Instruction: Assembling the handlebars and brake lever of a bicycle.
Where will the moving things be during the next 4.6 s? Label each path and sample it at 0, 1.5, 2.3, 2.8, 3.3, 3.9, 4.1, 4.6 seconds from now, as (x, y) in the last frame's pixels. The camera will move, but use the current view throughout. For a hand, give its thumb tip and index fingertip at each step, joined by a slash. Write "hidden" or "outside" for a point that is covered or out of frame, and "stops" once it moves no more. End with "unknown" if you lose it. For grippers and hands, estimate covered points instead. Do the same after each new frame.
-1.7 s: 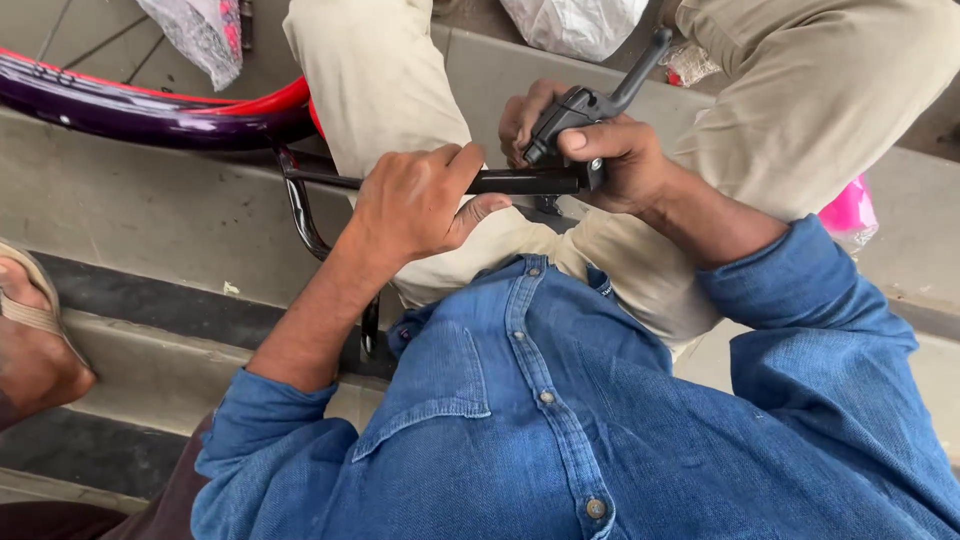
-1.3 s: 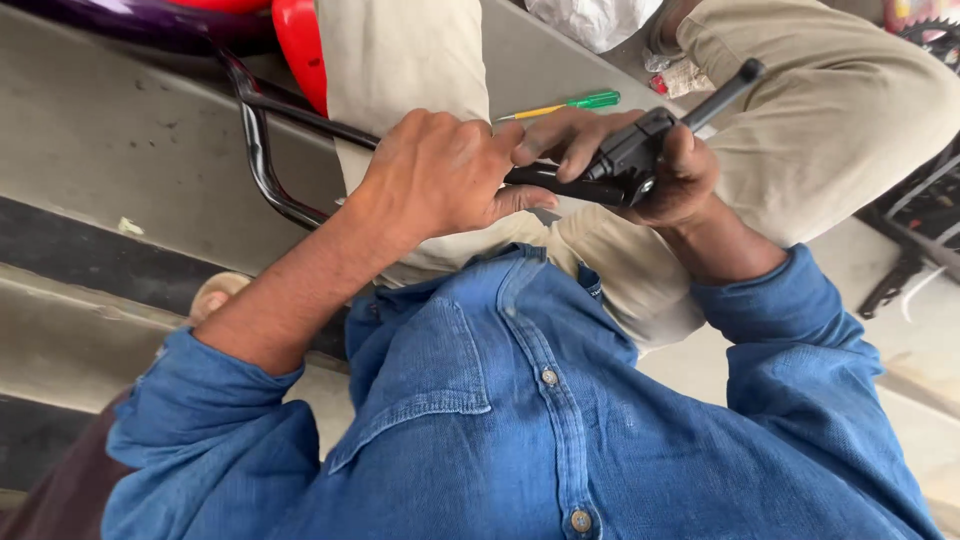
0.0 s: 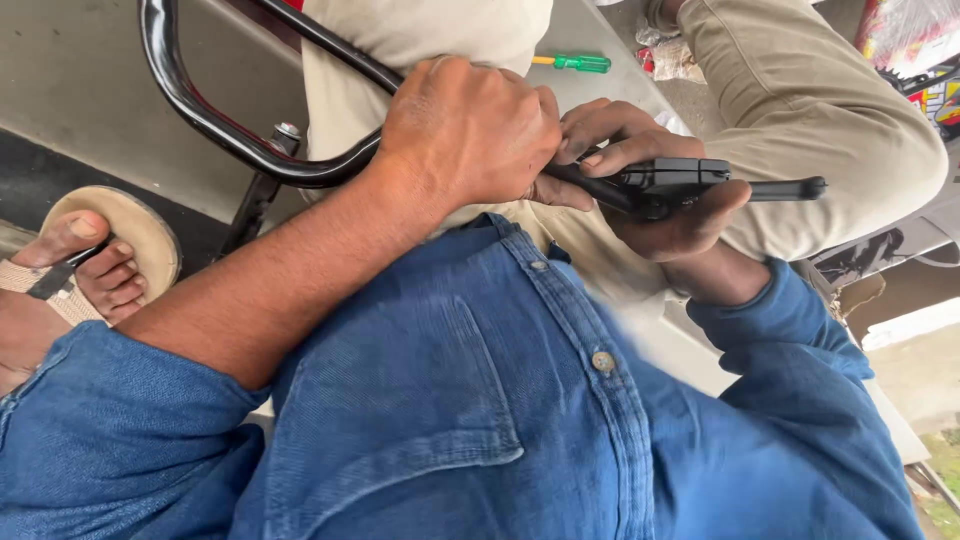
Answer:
black bicycle handlebar: (330, 42) (357, 56) (318, 49) (286, 44) (291, 32) (303, 6) (290, 18) (298, 1)
black brake lever: (675, 180) (642, 230) (680, 164) (708, 140) (703, 105) (688, 124) (685, 110) (696, 124)
left hand: (566, 179)/(491, 131) (522, 123)/(489, 132) (576, 191)/(490, 122) (592, 191)/(491, 110) (600, 189)/(495, 107) (588, 211)/(492, 106) (594, 208)/(490, 112) (599, 213)/(495, 112)
right hand: (756, 196)/(589, 182) (667, 260)/(584, 177) (745, 183)/(626, 123) (770, 151)/(667, 148) (757, 90)/(651, 142) (785, 49)/(598, 81) (768, 74)/(646, 109) (782, 93)/(671, 110)

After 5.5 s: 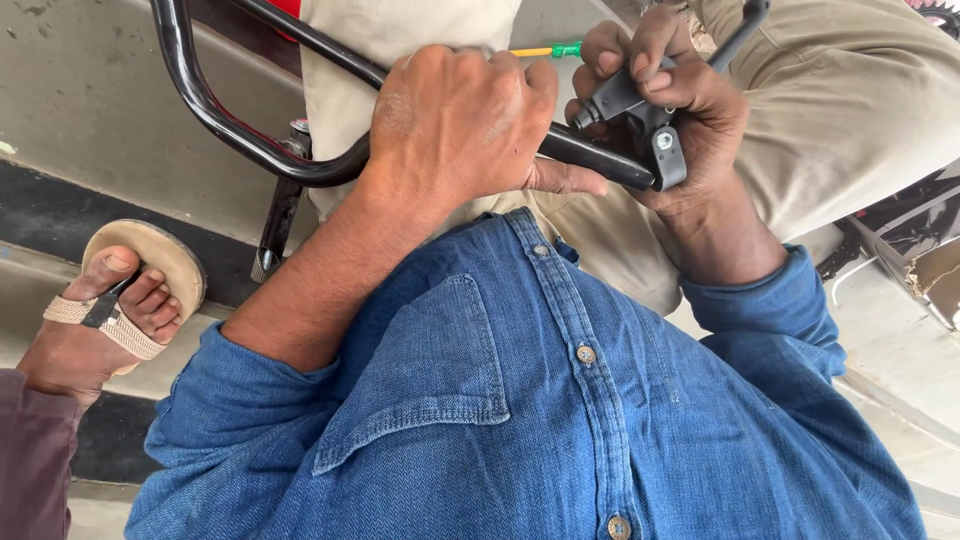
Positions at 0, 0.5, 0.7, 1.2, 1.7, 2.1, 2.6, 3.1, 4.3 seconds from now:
black bicycle handlebar: (307, 35) (312, 37) (313, 42) (326, 53) (316, 34) (324, 33) (325, 43) (324, 49) (304, 41)
black brake lever: (642, 93) (627, 95) (642, 97) (644, 122) (671, 177) (653, 154) (657, 130) (665, 131) (671, 133)
left hand: (593, 199)/(498, 110) (581, 201)/(487, 121) (578, 196)/(486, 124) (588, 186)/(487, 130) (545, 117)/(493, 149) (556, 108)/(493, 142) (536, 84)/(492, 128) (514, 85)/(491, 126) (613, 150)/(497, 127)
right hand: (657, 79)/(649, 80) (654, 71)/(594, 73) (662, 87)/(621, 92) (679, 105)/(614, 116) (689, 197)/(640, 158) (697, 154)/(630, 143) (703, 121)/(632, 116) (724, 135)/(647, 116) (719, 133)/(643, 121)

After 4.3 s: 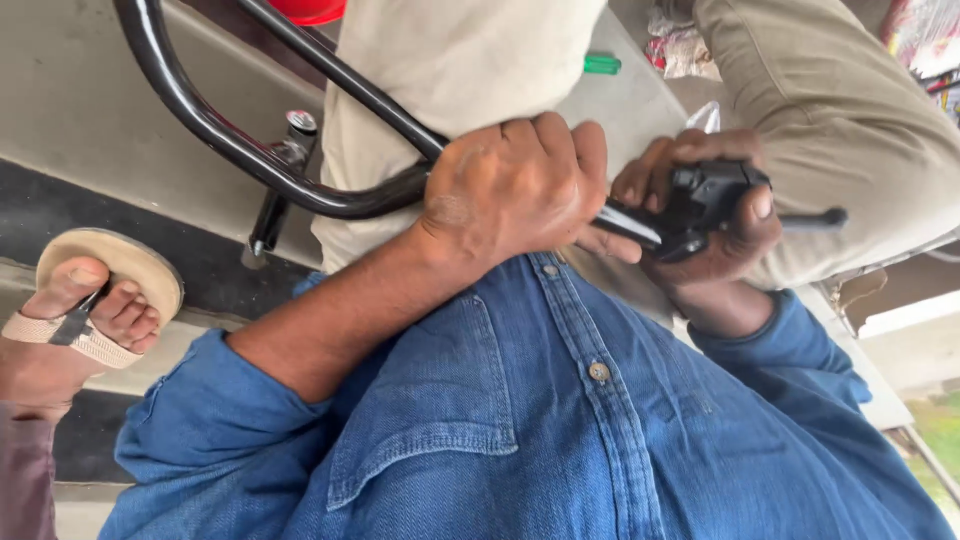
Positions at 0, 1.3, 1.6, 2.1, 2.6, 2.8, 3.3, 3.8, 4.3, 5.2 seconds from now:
black bicycle handlebar: (338, 71) (331, 78) (318, 74) (275, 94) (266, 74) (253, 84) outside outside stops
black brake lever: (711, 189) (718, 199) (689, 228) (692, 183) (699, 157) (708, 148) (780, 130) (720, 5) (759, 9) (764, 10)
left hand: (649, 199)/(532, 168) (626, 240)/(526, 160) (631, 225)/(527, 174) (542, 116)/(520, 169) (582, 102)/(528, 156) (592, 121)/(530, 160) (670, 278)/(572, 180) (686, 167)/(697, 81) (715, 118)/(730, 32) (705, 98)/(743, 27)
right hand: (764, 198)/(681, 171) (691, 221)/(624, 215) (697, 251)/(608, 228) (711, 203)/(607, 181) (717, 176)/(635, 203) (708, 168)/(641, 195) (803, 141)/(691, 182) (699, 66)/(657, 61) (773, 87)/(770, 42) (746, 56)/(736, 34)

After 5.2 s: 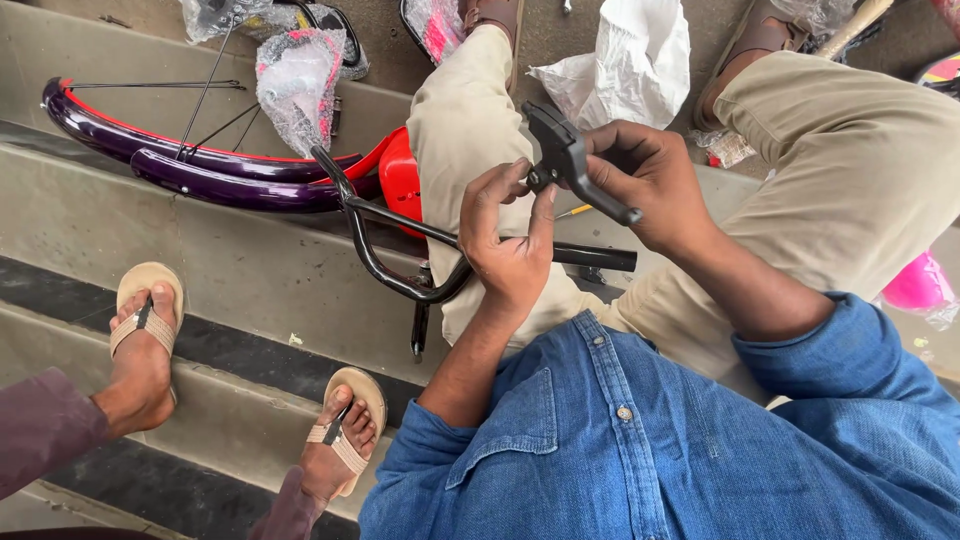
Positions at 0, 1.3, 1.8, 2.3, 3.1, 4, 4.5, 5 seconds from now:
black brake lever: (558, 147) (555, 156) (563, 153) (565, 158) (505, 148) (441, 141) (470, 133) (486, 146)
green and yellow screwdriver: (579, 210) (579, 210) (579, 210) (579, 210) (579, 210) (603, 82) (593, 194) (616, 218)
left hand: (551, 190)/(522, 164) (546, 194)/(524, 176) (554, 191)/(530, 173) (552, 192)/(523, 171) (506, 186)/(478, 166) (445, 175)/(432, 161) (465, 171)/(447, 154) (476, 180)/(459, 161)
right hand: (582, 162)/(577, 155) (578, 176)/(586, 161) (581, 171)/(595, 150) (581, 167)/(595, 143) (592, 162)/(593, 138) (601, 73)/(590, 79) (597, 200)/(568, 184) (596, 207)/(581, 221)

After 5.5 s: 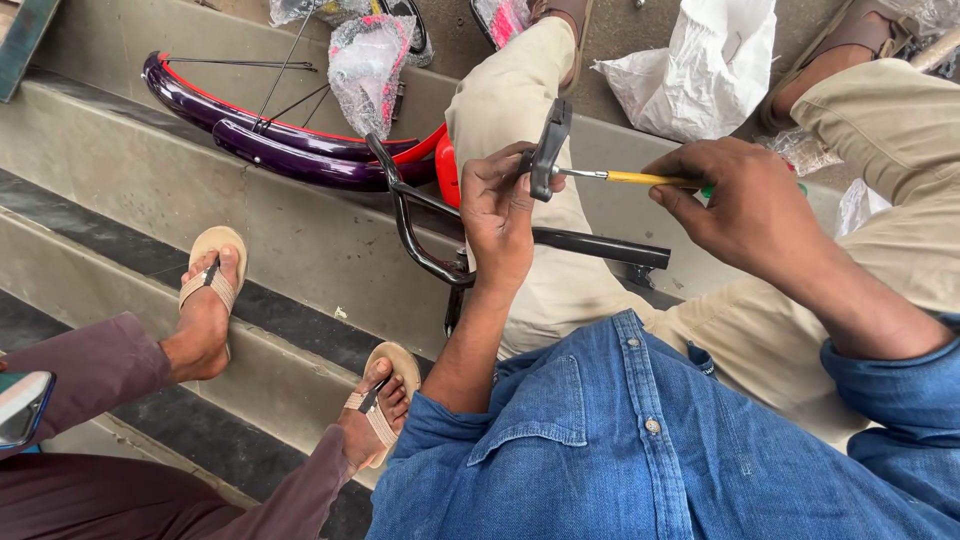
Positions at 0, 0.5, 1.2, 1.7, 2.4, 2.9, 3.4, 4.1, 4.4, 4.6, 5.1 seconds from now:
black brake lever: (550, 144) (555, 141) (597, 142) (596, 149) (514, 115) (470, 93) (469, 90) (535, 113) (547, 123) (546, 124) (570, 113)
green and yellow screwdriver: (678, 181) (664, 178) (591, 172) (542, 171) (568, 160) hidden hidden (461, 167) (460, 165) (497, 159) (562, 123)
left hand: (529, 176)/(516, 163) (535, 177)/(519, 160) (561, 188)/(541, 171) (559, 195)/(532, 178) (501, 153)/(498, 124) (486, 140)/(506, 103) (493, 142)/(509, 100) (497, 151)/(535, 139) (511, 138)/(543, 115) (476, 122)/(530, 122) (474, 104)/(535, 126)
right hand: (658, 196)/(653, 174) (656, 184)/(666, 171) (596, 180)/(604, 184) (582, 193)/(591, 176) (595, 138)/(603, 135) (600, 137)/(606, 132) (621, 146)/(628, 137) (537, 44)/(543, 52) (514, 115)/(542, 81) (537, 123)/(560, 94) (556, 91)/(570, 85)

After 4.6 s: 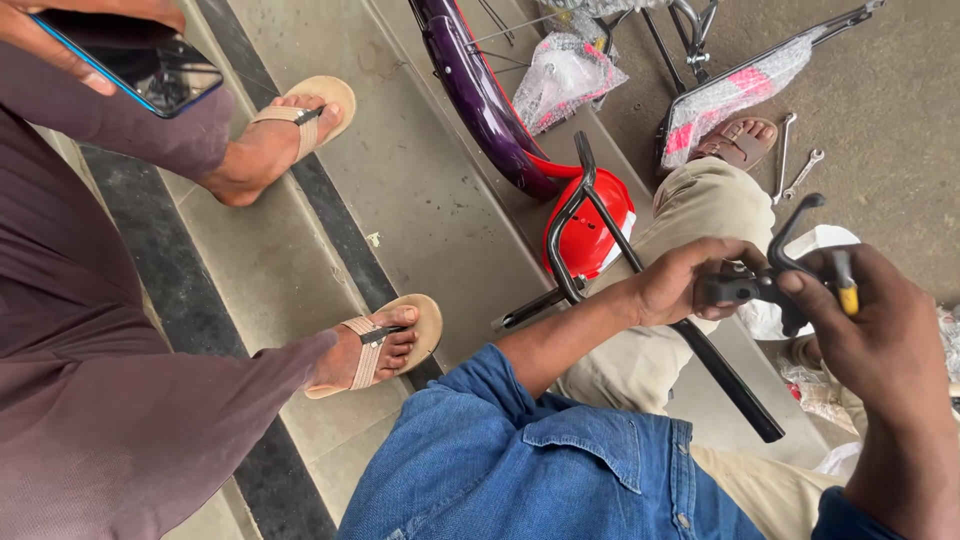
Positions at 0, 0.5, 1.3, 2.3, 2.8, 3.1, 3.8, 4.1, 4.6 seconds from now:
black bicycle handlebar: (617, 235) (617, 235) (617, 235) (595, 229) (596, 216) (606, 225) (630, 240) (648, 243) (610, 246)
black brake lever: (783, 289) (793, 297) (807, 301) (815, 315) (805, 299) (802, 293) (864, 304) (869, 350) (786, 343)
green and yellow screwdriver: (849, 300) (857, 313) (791, 340) hidden hidden hidden (768, 366) stops
left hand: (732, 240)/(764, 276) (737, 228)/(757, 280) (791, 300)/(766, 318) (799, 344)/(748, 317) (772, 314)/(753, 290) (769, 303)/(754, 301) (788, 324)/(761, 318) (777, 354)/(768, 337) (739, 387)/(739, 354)
right hand: (787, 285)/(811, 282) (800, 276)/(803, 280) (825, 292)/(794, 296) (844, 370)/(841, 358) (719, 332)/(721, 322) (707, 305)/(712, 292) (854, 318)/(822, 295) (848, 346)/(852, 343) (780, 369)/(813, 369)

